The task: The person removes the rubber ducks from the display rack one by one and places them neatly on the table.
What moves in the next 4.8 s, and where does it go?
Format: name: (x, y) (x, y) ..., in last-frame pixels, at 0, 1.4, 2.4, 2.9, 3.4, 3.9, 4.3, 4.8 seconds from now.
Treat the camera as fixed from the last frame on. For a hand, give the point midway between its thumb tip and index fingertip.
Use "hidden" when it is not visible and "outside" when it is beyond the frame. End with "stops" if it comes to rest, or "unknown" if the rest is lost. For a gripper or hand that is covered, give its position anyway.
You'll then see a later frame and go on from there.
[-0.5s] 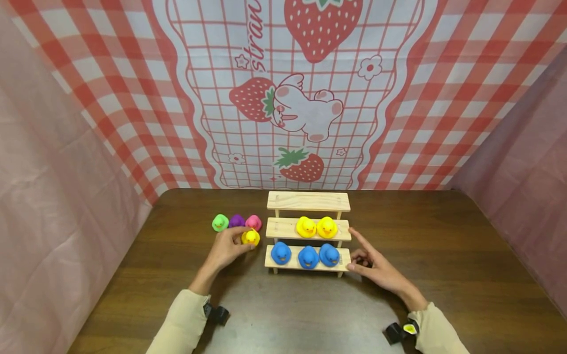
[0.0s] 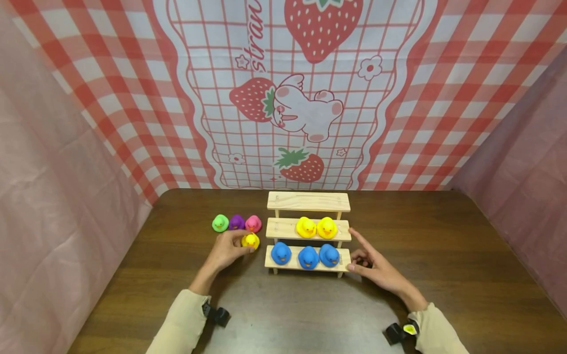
left hand: (261, 241) (259, 237) (277, 227) (296, 225) (308, 224) (315, 225) stops

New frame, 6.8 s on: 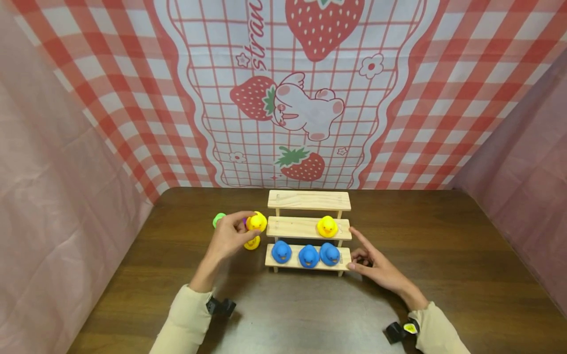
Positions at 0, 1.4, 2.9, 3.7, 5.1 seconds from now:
yellow rubber duck: (256, 222) (233, 236) (234, 238) stops
left hand: (266, 223) (243, 235) (243, 236) (258, 224) (325, 221)

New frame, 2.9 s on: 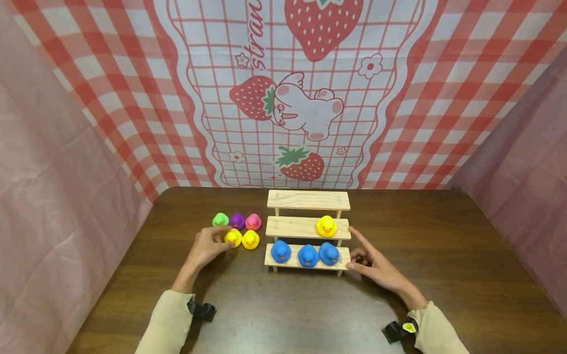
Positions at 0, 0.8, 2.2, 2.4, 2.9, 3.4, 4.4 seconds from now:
left hand: (242, 236) (257, 224) (324, 220) (329, 221) (336, 224) (336, 226) (327, 225)

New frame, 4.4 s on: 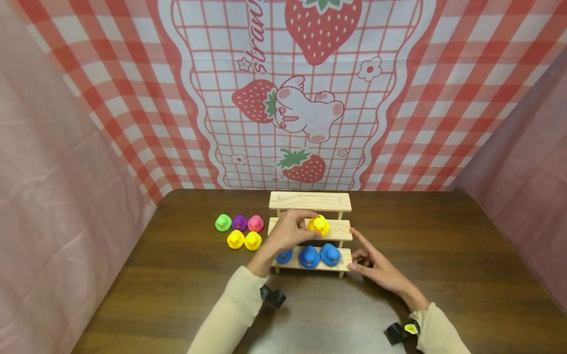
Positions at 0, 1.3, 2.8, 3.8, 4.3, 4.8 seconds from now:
yellow rubber duck: (319, 226) (266, 223) (218, 235) stops
left hand: (328, 225) (274, 223) (226, 234) (225, 238) (225, 236) (229, 229)

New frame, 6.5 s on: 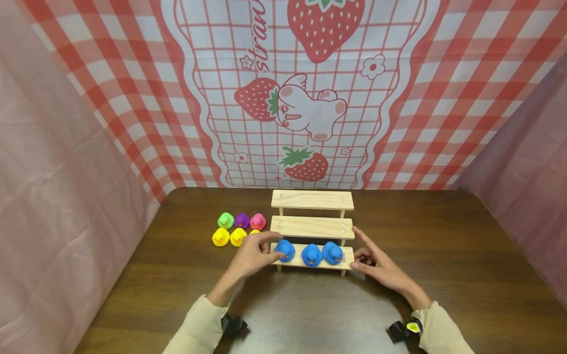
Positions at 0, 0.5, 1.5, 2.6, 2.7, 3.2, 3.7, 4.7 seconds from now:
blue rubber duck: (285, 251) (285, 251) (280, 249) (253, 249) (253, 250) (252, 257) stops
left hand: (292, 247) (296, 251) (292, 250) (263, 250) (263, 250) (263, 256) stops

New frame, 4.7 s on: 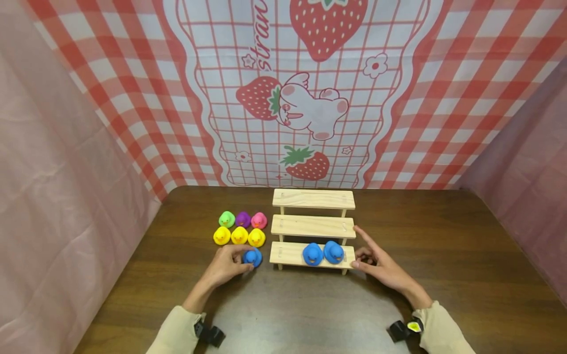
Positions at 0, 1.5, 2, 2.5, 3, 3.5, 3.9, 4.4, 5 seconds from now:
blue rubber duck: (313, 255) (313, 255) (313, 255) (313, 254) (312, 255) (312, 254) (312, 253) (299, 249) (270, 244)
left hand: (263, 258) (294, 244) (311, 249) (321, 254) (323, 256) (323, 256) (321, 254) (309, 250) (279, 246)

